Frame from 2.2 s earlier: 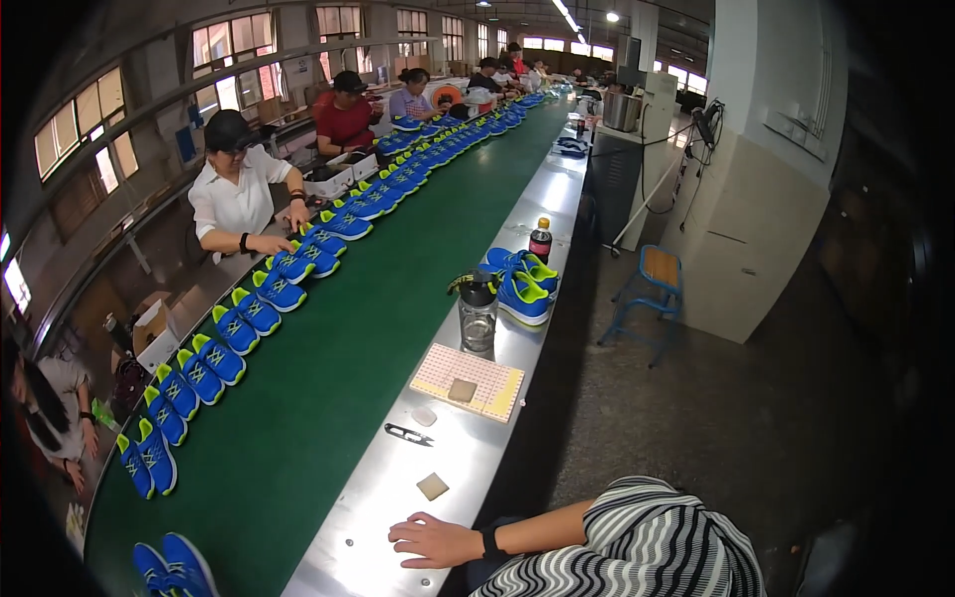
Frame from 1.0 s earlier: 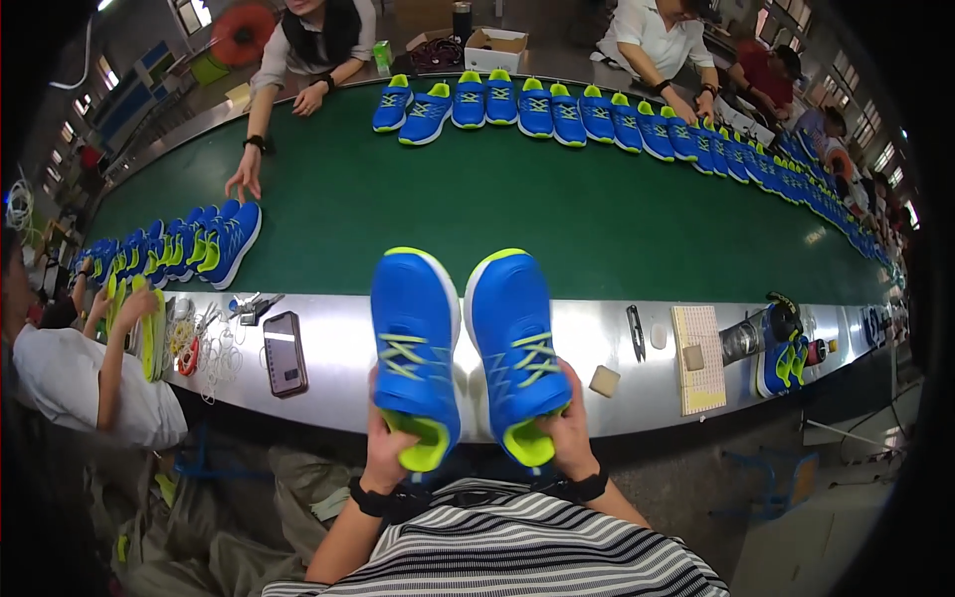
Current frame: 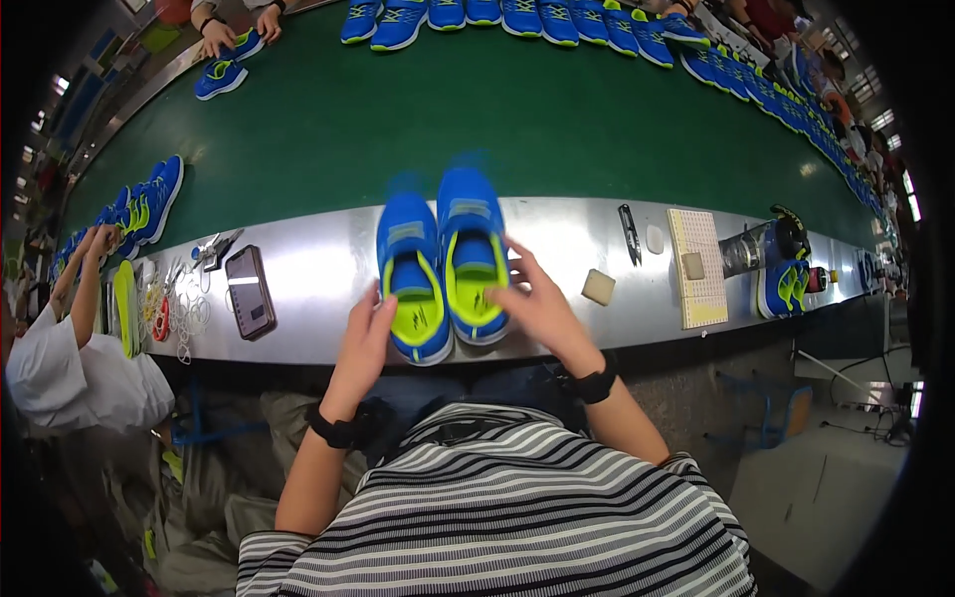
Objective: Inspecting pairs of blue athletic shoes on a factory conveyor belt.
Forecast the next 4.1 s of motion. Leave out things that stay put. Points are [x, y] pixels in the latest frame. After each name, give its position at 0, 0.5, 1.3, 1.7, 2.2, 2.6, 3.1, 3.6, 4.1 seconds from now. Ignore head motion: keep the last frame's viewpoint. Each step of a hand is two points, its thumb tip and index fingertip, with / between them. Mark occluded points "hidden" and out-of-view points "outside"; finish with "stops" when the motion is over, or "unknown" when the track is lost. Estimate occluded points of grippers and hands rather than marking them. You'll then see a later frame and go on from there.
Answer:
blue athletic shoe: [413, 279] [418, 277] [316, 39] [352, 17] stops
blue athletic shoe: [473, 257] [477, 263] [273, 56] [302, 33] stops
blue athletic shoe: hidden hidden hidden hidden [159, 202] [168, 197] [200, 155] [424, 300] [403, 283]
blue athletic shoe: hidden hidden hidden [150, 183] [181, 186] [186, 187] [223, 150] [493, 270] [489, 280]
left hand: [388, 300]/[381, 280] [441, 313]/[460, 301] outside [255, 108]/[245, 90] [173, 209]/[148, 190] [185, 228]/[159, 200] [216, 178]/[185, 151] [403, 352]/[378, 307] [384, 352]/[399, 312]
right hand: [495, 291]/[507, 236] [503, 314]/[508, 262] [475, 369]/[474, 311] [474, 371]/[473, 313] [464, 374]/[470, 312] [463, 370]/[465, 310] [449, 364]/[454, 307] [497, 327]/[527, 271] [497, 336]/[491, 288]

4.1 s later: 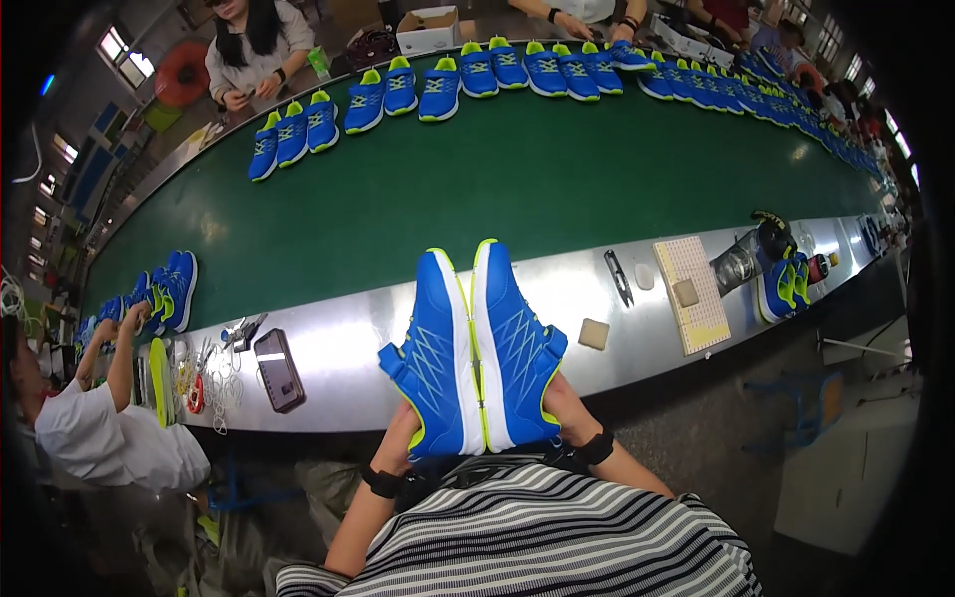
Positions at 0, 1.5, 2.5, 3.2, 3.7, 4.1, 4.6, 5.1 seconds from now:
blue athletic shoe: [436, 355] [440, 356] [422, 362] [212, 164] [225, 123] hidden hidden hidden
blue athletic shoe: [510, 346] [465, 326] [451, 313] [183, 195] [194, 149] hidden hidden hidden
pair of blue athletic shoes: [783, 284] [783, 284] [783, 284] [783, 284] [783, 284] [783, 284] [775, 269] [762, 248]
left hand: [426, 418]/[436, 382] [402, 328]/[390, 309] [442, 363]/[451, 353] [161, 112]/[140, 123] [370, 360]/[367, 349] [378, 387]/[377, 381] [373, 390]/[367, 374] [365, 392]/[359, 380]
right hand: [524, 392]/[514, 351] [455, 391]/[464, 321] [543, 364]/[549, 346] [495, 385]/[500, 368] [488, 384]/[494, 368] [471, 380]/[475, 358] [784, 295]/[813, 291] [771, 283]/[786, 286]

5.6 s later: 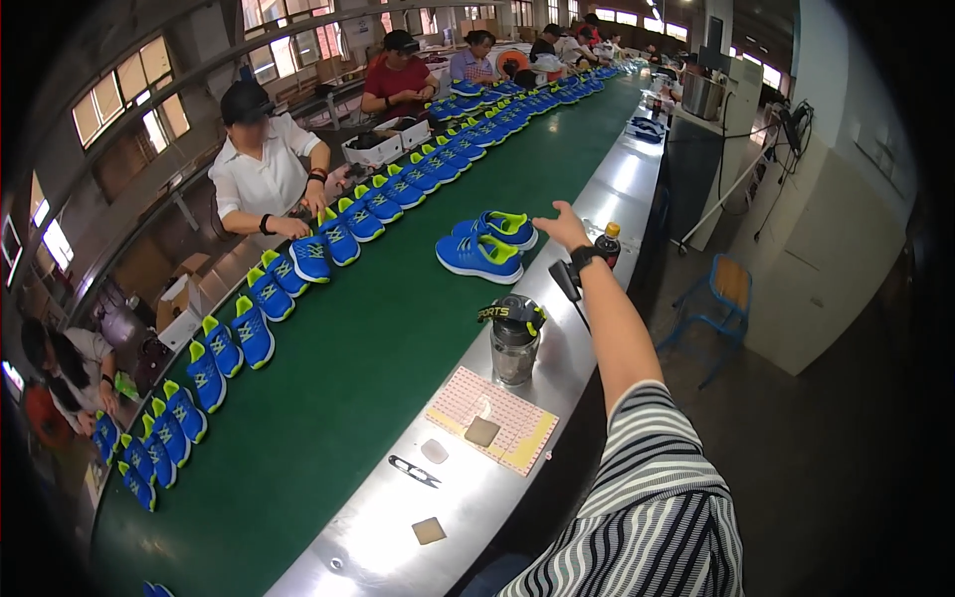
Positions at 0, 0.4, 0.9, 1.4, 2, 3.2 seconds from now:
right hand: [532, 222]/[556, 204] [573, 363]/[580, 353] outside outside/[382, 589] [397, 589]/[385, 578] outside

